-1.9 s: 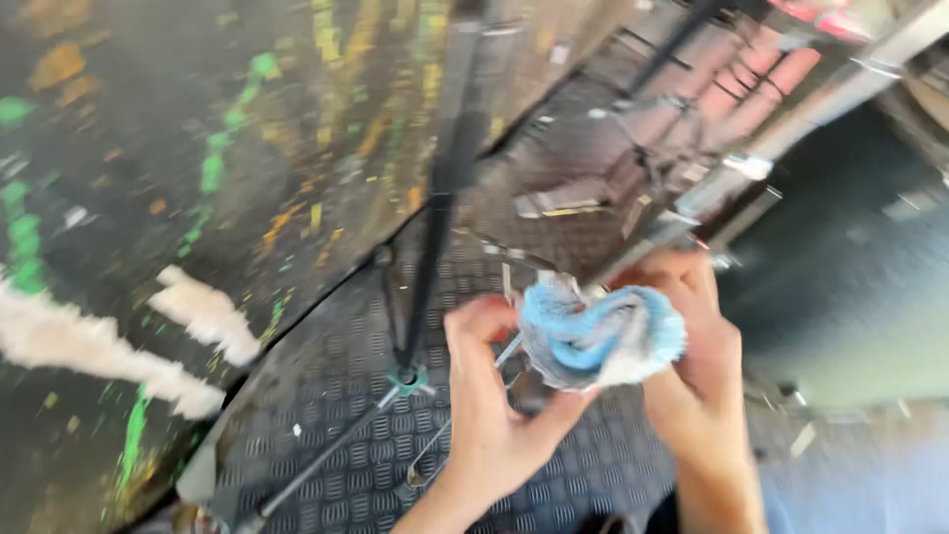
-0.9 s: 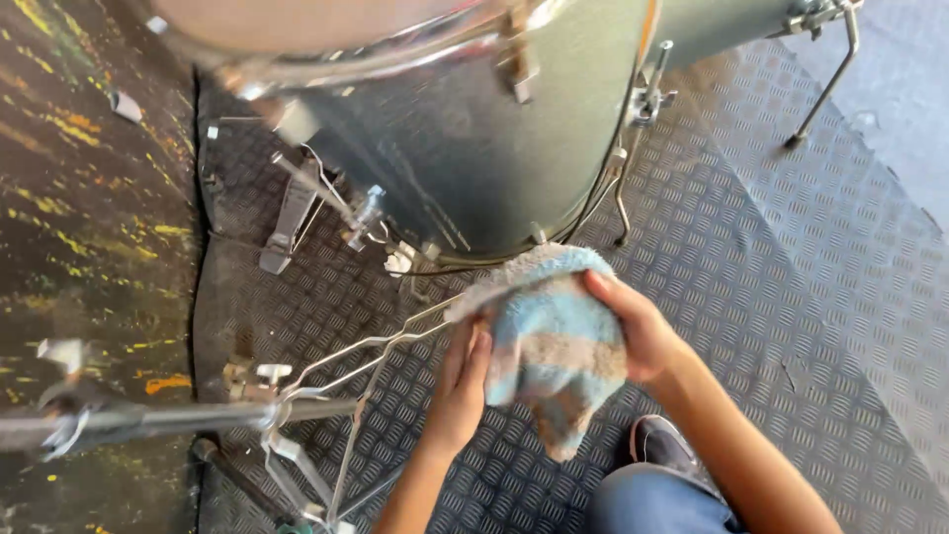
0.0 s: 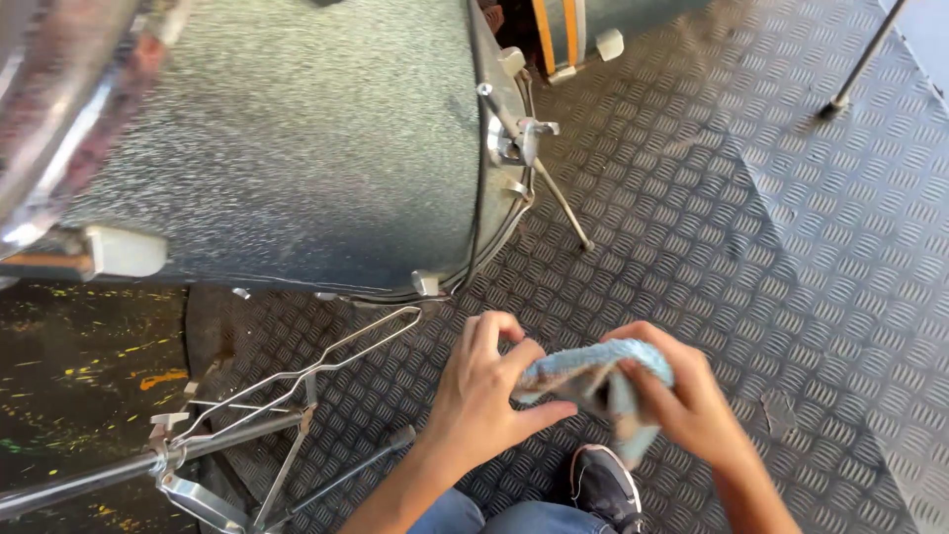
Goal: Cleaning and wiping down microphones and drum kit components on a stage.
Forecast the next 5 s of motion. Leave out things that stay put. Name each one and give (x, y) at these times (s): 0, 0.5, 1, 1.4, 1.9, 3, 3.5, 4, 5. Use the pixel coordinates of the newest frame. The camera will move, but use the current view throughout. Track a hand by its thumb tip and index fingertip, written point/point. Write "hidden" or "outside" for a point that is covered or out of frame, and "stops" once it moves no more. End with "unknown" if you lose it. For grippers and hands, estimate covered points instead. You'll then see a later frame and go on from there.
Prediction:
blue and beige striped cloth: (605, 383) (560, 354) (532, 257) (523, 199) (597, 229) (508, 99) (505, 107) (599, 95) (560, 208)
black microphone cable: (480, 171) (480, 171) (480, 171) (480, 171) (480, 171) (480, 171) (480, 171) (480, 171) (557, 128)
left hand: (568, 408)/(538, 371) (552, 348)/(551, 339) (527, 262)/(521, 257) (516, 219)/(514, 213) (564, 176)/(545, 166) (541, 157)/(461, 73) (533, 170)/(470, 94) (537, 172)/(484, 112) (506, 205)/(494, 191)
right hand: (627, 364)/(604, 352) (559, 361)/(566, 323) (487, 161)/(511, 84) (515, 126)/(497, 99) (605, 208)/(588, 239) (517, 141)/(507, 82) (484, 125)/(494, 91) outside/(568, 30) (506, 172)/(493, 191)

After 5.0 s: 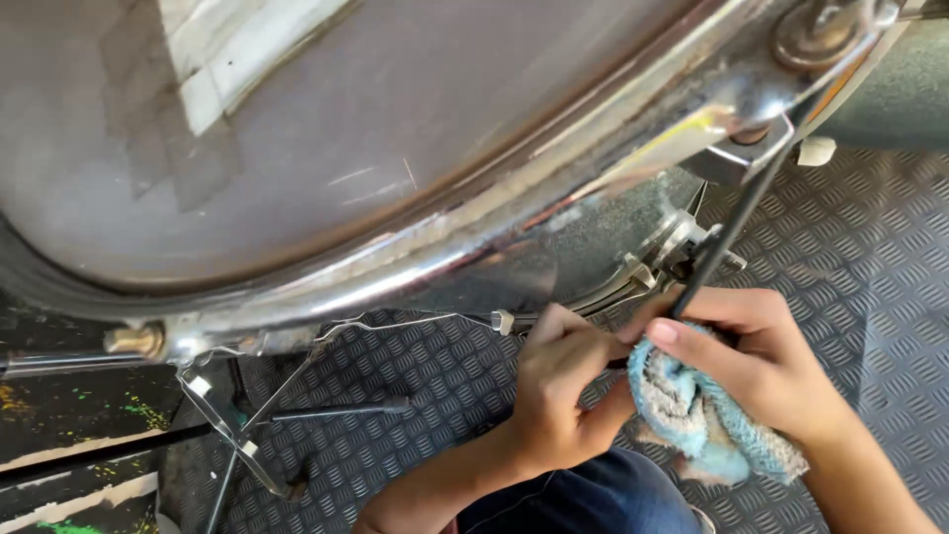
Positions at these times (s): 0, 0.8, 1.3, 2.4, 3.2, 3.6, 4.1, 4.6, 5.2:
blue and beige striped cloth: (700, 415) (598, 442) (885, 342) (686, 297) (802, 231) outside outside outside outside
black microphone cable: (712, 260) (651, 307) (729, 289) (826, 117) outside hidden outside outside hidden
left hand: (643, 379)/(636, 354) (614, 374)/(617, 333) (654, 365)/(672, 341) (640, 365)/(660, 338) outside outside (921, 70)/outside outside unknown
right hand: (657, 335)/(630, 339) (561, 405)/(598, 422) outside (734, 254)/(714, 226) (844, 265)/(821, 238) outside outside outside outside

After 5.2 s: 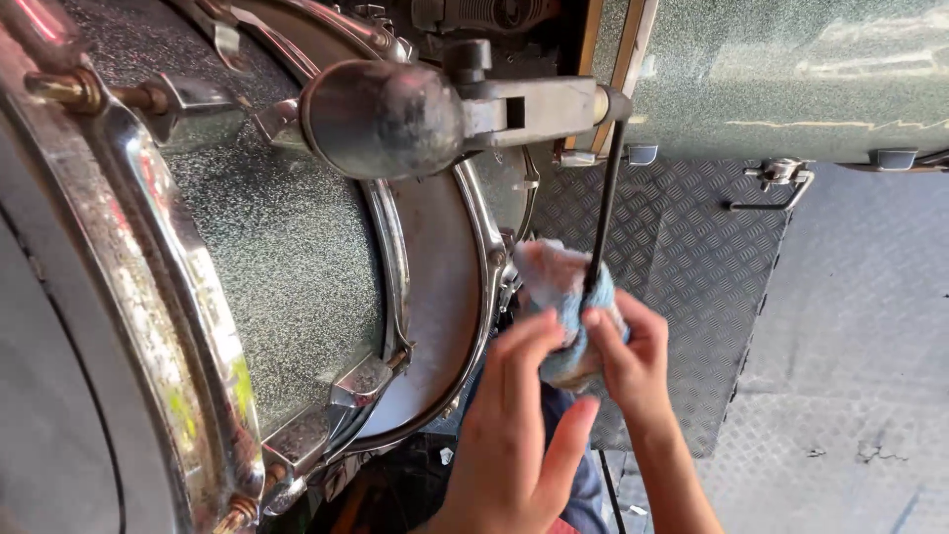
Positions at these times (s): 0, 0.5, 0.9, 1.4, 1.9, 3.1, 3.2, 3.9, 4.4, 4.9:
blue and beige striped cloth: (568, 304) (531, 265) (617, 250) (529, 257) (684, 176) outside (558, 8) (616, 26) (636, 60) (630, 56)
black drum microphone with clamp: (397, 119) (397, 119) (397, 119) (397, 119) (397, 119) (385, 143) (394, 131) (409, 117) (409, 112) (406, 138)
black microphone cable: (602, 230) (588, 240) (660, 202) (605, 207) (621, 160) hidden hidden hidden hidden hidden
left hand: (589, 409)/(564, 329) (595, 287)/(602, 271) (592, 328)/(553, 263) (652, 279)/(561, 194) (636, 156)/(618, 122) (637, 170)/(629, 135) (641, 147)/(639, 94) (630, 102)/(636, 62) (661, 72)/(641, 90) (629, 92)/(581, 116)
right hand: (589, 315)/(579, 309) (550, 341)/(553, 348) (645, 269)/(645, 251) (574, 339)/(571, 329) (759, 157)/(716, 138) (580, 65)/outside (602, 7)/(583, 14) outside (627, 95)/(605, 81) (619, 53)/(592, 69)

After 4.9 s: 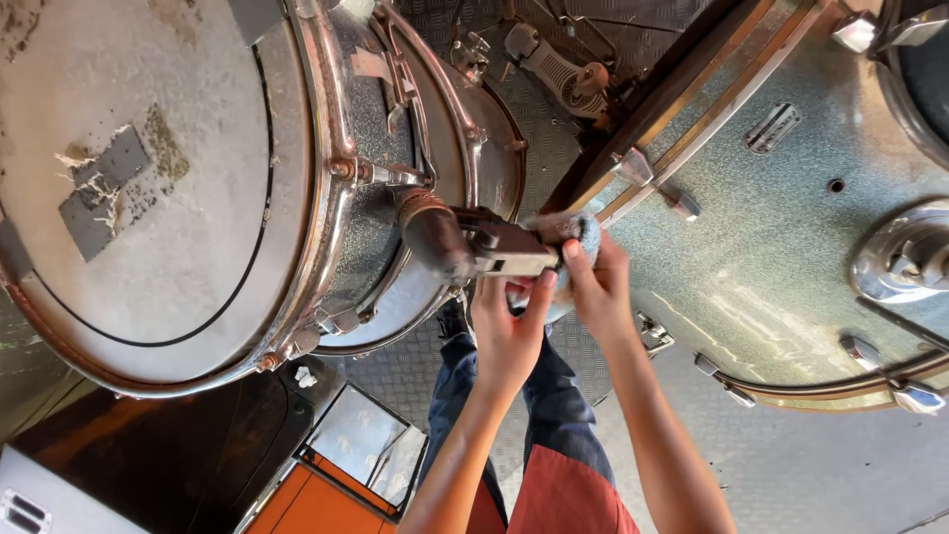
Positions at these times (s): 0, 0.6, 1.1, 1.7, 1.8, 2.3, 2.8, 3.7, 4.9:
blue and beige striped cloth: (571, 249) (570, 257) (687, 267) (446, 417) (422, 430) (432, 459) (580, 256) (483, 288) (608, 227)
left hand: (551, 275)/(526, 266) (540, 282)/(535, 274) (539, 313)/(546, 312) (425, 416)/(423, 406) (408, 434)/(405, 420) (363, 448)/(374, 438) (436, 297)/(404, 241) (430, 302)/(438, 246) (439, 282)/(442, 222)
right hand: (566, 245)/(552, 239) (582, 246)/(550, 252) (818, 276)/(750, 174) (436, 446)/(440, 430) (416, 453)/(424, 428) (435, 457)/(447, 451) (609, 271)/(594, 211) (489, 291)/(469, 270) (613, 209)/(621, 181)

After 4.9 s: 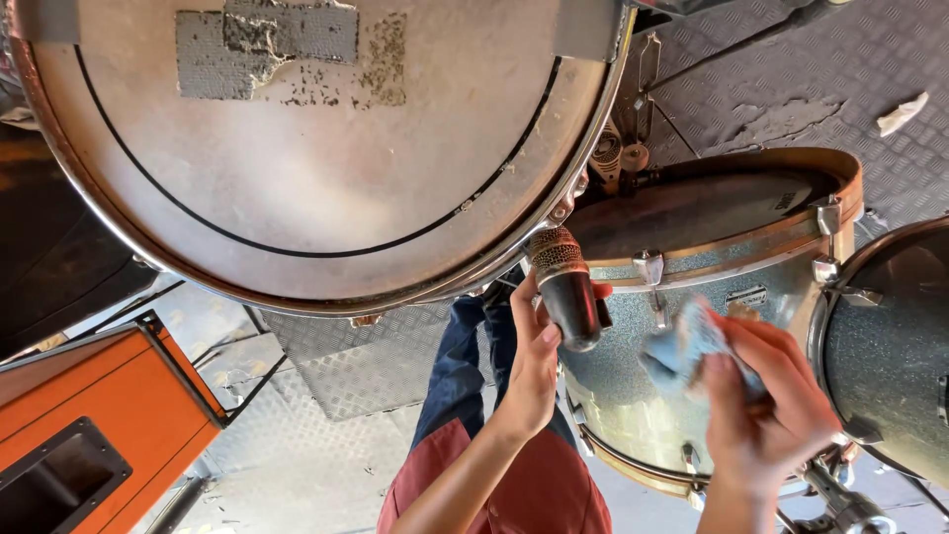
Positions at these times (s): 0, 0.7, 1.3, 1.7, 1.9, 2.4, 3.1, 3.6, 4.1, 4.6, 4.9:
blue and beige striped cloth: (694, 353) (634, 357) (645, 362) hidden hidden hidden (593, 395) (438, 532) outside outside outside
black drum microphone with clamp: (565, 288) (605, 299) (570, 323) (576, 311) (600, 303) (570, 319) (538, 338) (412, 510) outside outside outside
black microphone cable: (527, 293) (527, 293) (527, 293) (527, 293) (527, 293) (505, 289) (475, 318) (362, 411) outside outside hidden
left hand: (555, 327)/(551, 258) (619, 350)/(580, 283) (619, 380)/(550, 298) (632, 359)/(559, 281) (643, 376)/(568, 271) (597, 358)/(549, 295) (557, 388)/(549, 347) outside/(399, 521) outside (77, 518)/(64, 494) outside
right hand: (712, 348)/(721, 326) (614, 343)/(625, 321) (639, 345)/(646, 335) (572, 342)/(586, 296) (569, 343)/(585, 327) (548, 338)/(560, 327) (536, 368)/(539, 347) (411, 531)/(419, 516) outside outside outside

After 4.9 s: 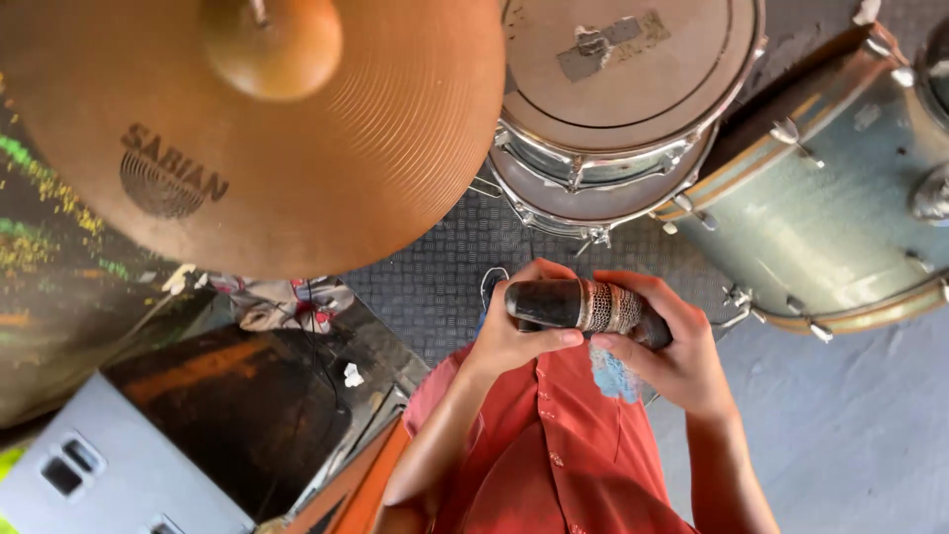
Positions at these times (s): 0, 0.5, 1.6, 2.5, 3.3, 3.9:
blue and beige striped cloth: (615, 371) (649, 332) (647, 203) (744, 232) (657, 256) (605, 200)
black drum microphone with clamp: (578, 307) (576, 298) (575, 251) (600, 249) (597, 239) (569, 236)
black microphone cable: hidden hidden hidden (555, 168) (600, 179) (578, 164)
left hand: (585, 346)/(577, 284) (579, 334)/(586, 290) (618, 275)/(593, 239) (609, 279)/(624, 240) (605, 257)/(606, 212) (590, 262)/(580, 214)
right hand: (590, 344)/(604, 287) (614, 346)/(654, 264) (616, 211)/(599, 213) (594, 215)/(580, 217) (597, 266)/(617, 217) (606, 182)/(599, 192)

